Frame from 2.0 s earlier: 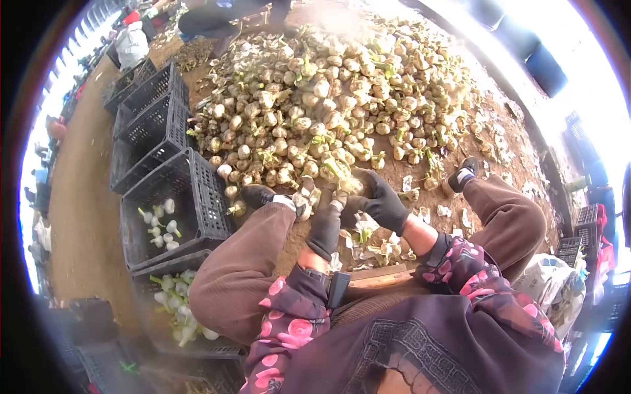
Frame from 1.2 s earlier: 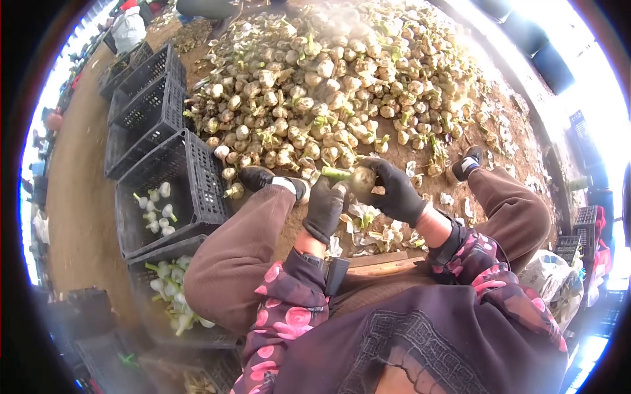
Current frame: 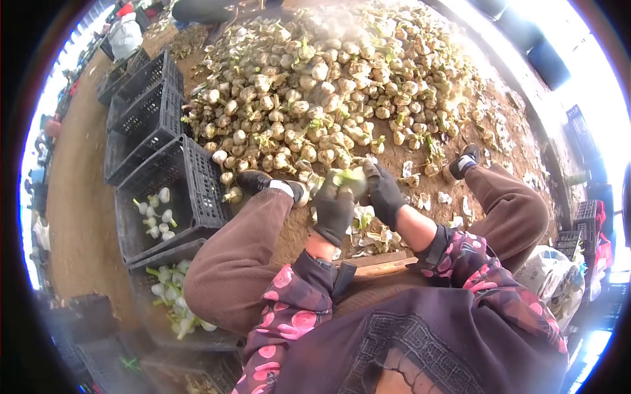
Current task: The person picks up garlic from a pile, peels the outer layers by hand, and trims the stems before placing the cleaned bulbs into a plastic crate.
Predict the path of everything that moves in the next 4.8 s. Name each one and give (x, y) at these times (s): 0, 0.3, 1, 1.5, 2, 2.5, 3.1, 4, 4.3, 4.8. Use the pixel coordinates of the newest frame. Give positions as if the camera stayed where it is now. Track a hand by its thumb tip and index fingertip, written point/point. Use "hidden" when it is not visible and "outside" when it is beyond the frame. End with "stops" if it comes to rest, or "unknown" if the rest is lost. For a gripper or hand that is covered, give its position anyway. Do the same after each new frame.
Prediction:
garlic bulb with green stem: (355, 181) (355, 188) (368, 181) (361, 187) (368, 189) (366, 202) (179, 197) (176, 231) stops
garlic bulb with long stem: hidden hidden hidden hidden hidden hidden hidden hidden (345, 152) (357, 185)
left hand: (342, 184)/(345, 170) (339, 189)/(350, 185) (361, 200)/(356, 175) (377, 206)/(358, 177) (368, 212)/(368, 178) (378, 218)/(385, 188) (221, 189)/(219, 179) (332, 186)/(329, 174) (323, 183)/(317, 173) (333, 175)/(344, 185)
right hand: (368, 164)/(358, 169) (367, 168)/(357, 174) (382, 173)/(374, 173) (370, 197)/(380, 191) (385, 180)/(388, 184) (418, 162)/(419, 163) (349, 177)/(353, 176) (330, 170)/(318, 155) (342, 165)/(344, 153) (354, 200)/(360, 167)

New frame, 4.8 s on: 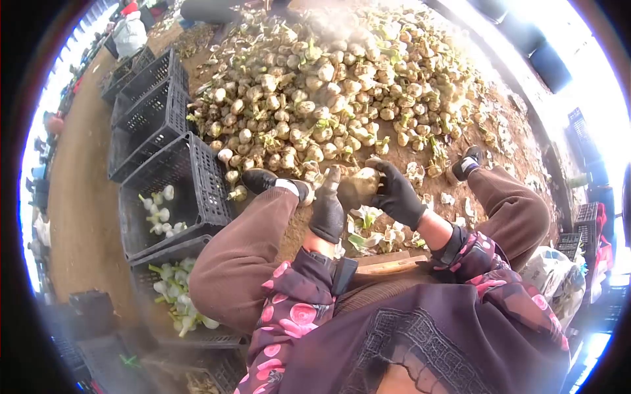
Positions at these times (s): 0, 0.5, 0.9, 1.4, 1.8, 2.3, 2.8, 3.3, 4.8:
garlic bulb with long stem: (363, 183) (376, 182) (374, 182) (375, 184) (376, 183) (375, 184) (374, 185) (375, 188) (257, 217)
left hand: (340, 173)/(351, 183) (358, 180)/(367, 181) (358, 182)/(365, 196) (360, 179)/(367, 200) (358, 180)/(368, 191) (359, 186)/(368, 188) (359, 193)/(363, 187) (358, 214)/(349, 199) (278, 226)/(279, 203)
right hand: (361, 198)/(366, 165) (374, 199)/(383, 164) (374, 201)/(378, 166) (377, 201)/(380, 166) (376, 200)/(383, 164) (372, 201)/(383, 167) (387, 168)/(376, 169) (393, 178)/(379, 175) (397, 208)/(397, 206)

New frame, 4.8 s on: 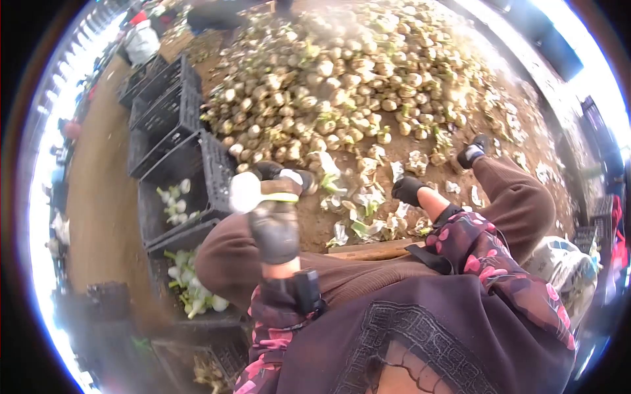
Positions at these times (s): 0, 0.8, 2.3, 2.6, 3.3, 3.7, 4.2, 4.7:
left hand: (264, 200)/(266, 181) (347, 173)/(376, 184) (381, 186)/(393, 190) (385, 209)/(392, 206) (355, 168)/(362, 167) (357, 172)/(363, 169) (359, 173)/(365, 165) (358, 176)/(362, 158)
right hand: (397, 194)/(397, 194) (362, 167)/(355, 173) (379, 228)/(373, 221) (414, 179)/(413, 167) (366, 194)/(370, 172) (368, 190)/(370, 165) (374, 182)/(376, 158) (377, 163)/(372, 166)

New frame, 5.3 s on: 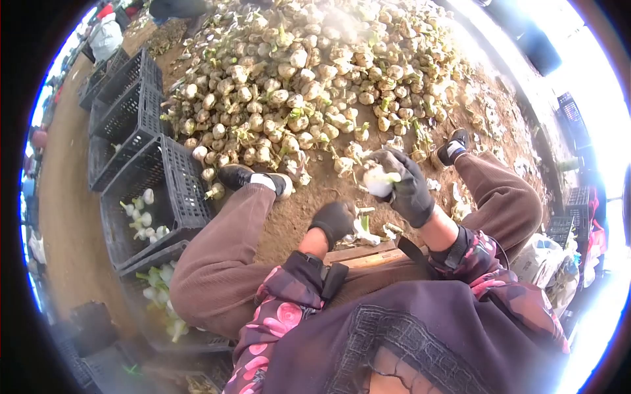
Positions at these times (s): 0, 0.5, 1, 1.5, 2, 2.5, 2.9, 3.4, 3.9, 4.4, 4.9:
garlic bulb with short stem: (378, 181) (350, 186) (361, 186) (347, 191) (157, 233) hidden hidden hidden hidden hidden hidden
small garlic bulb: (343, 165) (343, 165) (343, 165) (343, 165) (343, 165) (340, 174) (340, 180) (344, 182) (344, 178) (350, 186) (351, 178)
left hand: (353, 217)/(359, 212) (355, 197)/(346, 173) (360, 206)/(353, 177) (337, 202)/(341, 183) (168, 224)/(168, 217) (326, 192)/(323, 181) (327, 180)/(337, 184) (334, 185)/(340, 178) (335, 186)/(331, 158) (339, 197)/(348, 181) (350, 192)/(345, 168)
right hand: (388, 157)/(369, 157) (359, 179)/(360, 178) (372, 179)/(373, 187) (395, 167)/(394, 160) (353, 217)/(342, 206) (340, 159)/(335, 163) (341, 196)/(341, 165) (344, 196)/(346, 165) (354, 163)/(345, 171) (357, 171)/(346, 172) (367, 166)/(357, 165)

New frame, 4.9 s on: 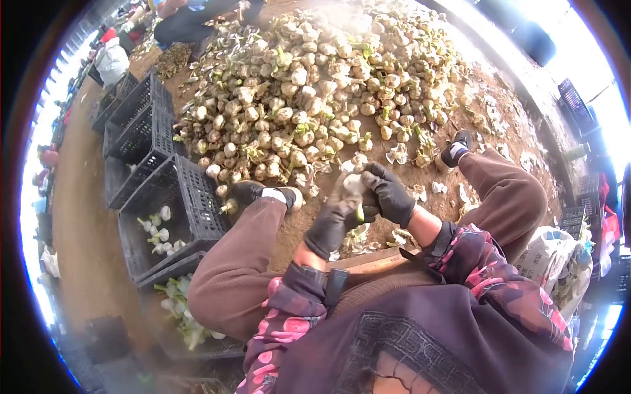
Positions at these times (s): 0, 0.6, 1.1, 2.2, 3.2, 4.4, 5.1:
small garlic bulb: (354, 185) (347, 194) (358, 193) (336, 189) hidden hidden hidden
garlic bulb with thin stem: (366, 144) (366, 144) (366, 144) (366, 144) (352, 150) (343, 191) (345, 190)
left hand: (351, 198)/(346, 175) (348, 206)/(340, 186) (354, 209)/(353, 176) (338, 206)/(348, 199) (318, 191)/(311, 176) (324, 182)/(334, 185) (336, 190)/(334, 176)
right hand: (366, 173)/(357, 172) (359, 195)/(363, 190) (392, 160)/(387, 153) (353, 181)/(359, 180) (359, 155)/(362, 152) (339, 205)/(340, 179) (347, 201)/(345, 177)

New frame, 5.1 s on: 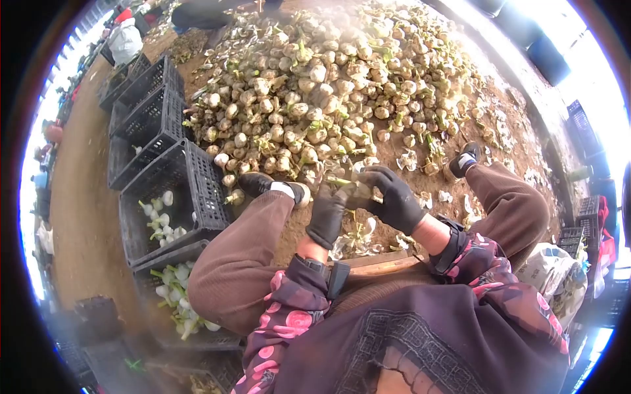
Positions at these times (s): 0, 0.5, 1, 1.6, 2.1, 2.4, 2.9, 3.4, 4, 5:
garlic bulb with thin stem: (359, 191) (360, 190) (365, 196) (360, 191) (366, 194) (367, 203) (320, 187) hidden hidden hidden
brownish garlic bulb: hidden hidden hidden hidden hidden hidden hidden hidden (348, 190) (365, 196)
left hand: (351, 190)/(349, 176) (352, 194)/(347, 164) (351, 201)/(358, 190) (365, 204)/(360, 179) (363, 214)/(366, 183) (369, 213)/(373, 193) (322, 201)/(320, 191) (282, 166)/(285, 159) (329, 187)/(342, 189) (354, 189)/(356, 189)
right hand: (362, 202)/(362, 177) (368, 176)/(360, 180) (366, 185)/(362, 179) (371, 179)/(369, 178) (379, 181)/(379, 185) (405, 149)/(398, 148) (383, 196)/(379, 189) (420, 170)/(431, 161) (343, 199)/(345, 195) (368, 210)/(367, 184)

